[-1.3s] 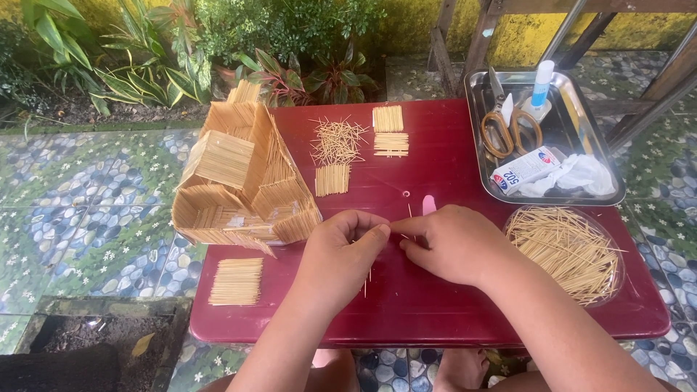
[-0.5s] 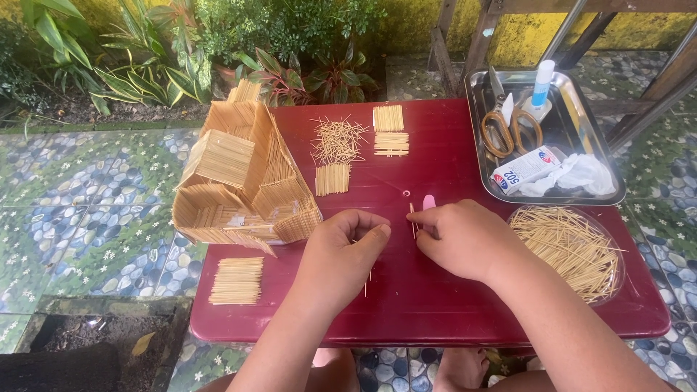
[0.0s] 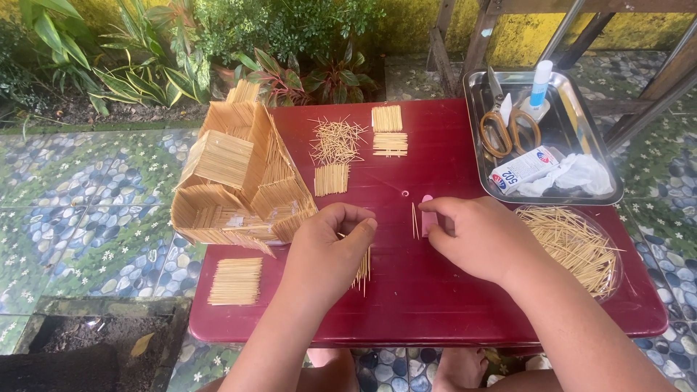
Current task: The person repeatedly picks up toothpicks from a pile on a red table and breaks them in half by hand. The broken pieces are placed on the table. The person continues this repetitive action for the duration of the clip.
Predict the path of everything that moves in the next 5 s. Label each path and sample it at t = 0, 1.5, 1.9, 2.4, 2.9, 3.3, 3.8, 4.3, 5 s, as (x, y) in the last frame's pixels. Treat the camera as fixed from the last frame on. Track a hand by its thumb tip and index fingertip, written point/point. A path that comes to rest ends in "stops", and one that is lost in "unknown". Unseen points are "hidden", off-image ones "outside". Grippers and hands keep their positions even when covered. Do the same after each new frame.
wooden toothpick: hidden hidden (383, 264) (379, 266) (379, 266) (379, 266) (379, 266) (379, 266) (394, 273)
left hand: (369, 226)/(373, 222) (389, 241)/(392, 261) (364, 208)/(380, 217) (241, 136)/(264, 111) (313, 218)/(309, 131) (322, 192)/(341, 136) (281, 183)/(297, 138) (284, 180)/(308, 148) (274, 176)/(295, 160)
right hand: (430, 231)/(423, 216) (400, 277)/(409, 286) (404, 258)/(393, 253) (407, 249)/(393, 237) (412, 263)/(391, 255) (340, 265)/(352, 275) (466, 266)/(443, 255) (407, 268)/(389, 253) (415, 268)/(398, 253)

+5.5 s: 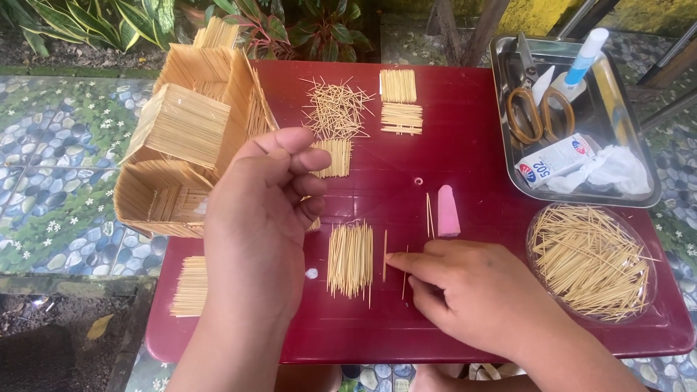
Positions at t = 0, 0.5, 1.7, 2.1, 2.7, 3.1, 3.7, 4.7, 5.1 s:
wooden toothpick: (405, 272) (411, 271) (407, 262) (408, 263) (433, 294) (462, 253) (445, 241) (439, 238) (433, 244)
left hand: (279, 165)/(301, 138) (282, 159)/(306, 139) (282, 165)/(305, 140) (282, 163)/(302, 140) (286, 168)/(307, 140) (420, 238)/(421, 233) (443, 235)/(438, 240) (431, 230)/(427, 234) (427, 225)/(423, 234)
right hand: (413, 285)/(390, 258) (431, 289)/(405, 277) (433, 283)/(405, 266) (430, 283)/(409, 268) (455, 297)/(466, 305) (469, 248)/(467, 259) (444, 254)/(443, 257) (436, 255)/(438, 269) (429, 262)/(430, 268)

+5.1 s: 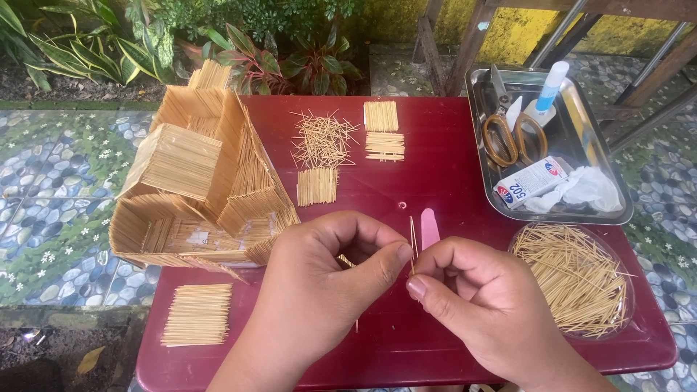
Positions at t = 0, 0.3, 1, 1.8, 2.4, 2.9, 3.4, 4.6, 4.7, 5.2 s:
wooden toothpick: (413, 267) (411, 269) (410, 278) (415, 260) (413, 265) (470, 218) (451, 234) (433, 260) (427, 255) (432, 246)
left hand: (405, 249)/(402, 258) (402, 249)/(395, 266) (397, 248)/(390, 265) (397, 263)/(395, 267) (405, 254)/(397, 272) (451, 382)/(452, 386) outside/(477, 383) (416, 259)/(404, 254) (411, 256)/(398, 254) (412, 252)/(400, 249)
right hand: (410, 285)/(412, 290) (409, 285)/(412, 293) (407, 281)/(406, 295) (412, 278)/(417, 283) (412, 278)/(407, 280) (467, 228)/(465, 234) (447, 243)/(447, 251) (437, 268)/(438, 264) (440, 264)/(442, 260) (452, 249)/(453, 246)

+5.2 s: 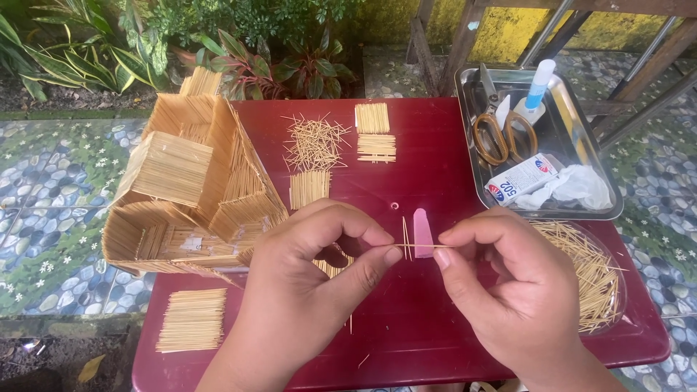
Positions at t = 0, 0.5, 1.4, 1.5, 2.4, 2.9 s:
wooden toothpick: (419, 246) (416, 248) (410, 254) (410, 255) (406, 250) (341, 151)
left hand: (399, 252)/(387, 250) (389, 251)/(387, 250) (387, 256)/(391, 265) (384, 256)/(391, 265) (391, 254)/(394, 262) (346, 231)/(334, 268)
right hand: (441, 248)/(441, 245) (444, 253)/(435, 244) (438, 256)/(428, 260) (435, 258)/(427, 262) (421, 267)/(422, 269) (346, 152)/(340, 157)

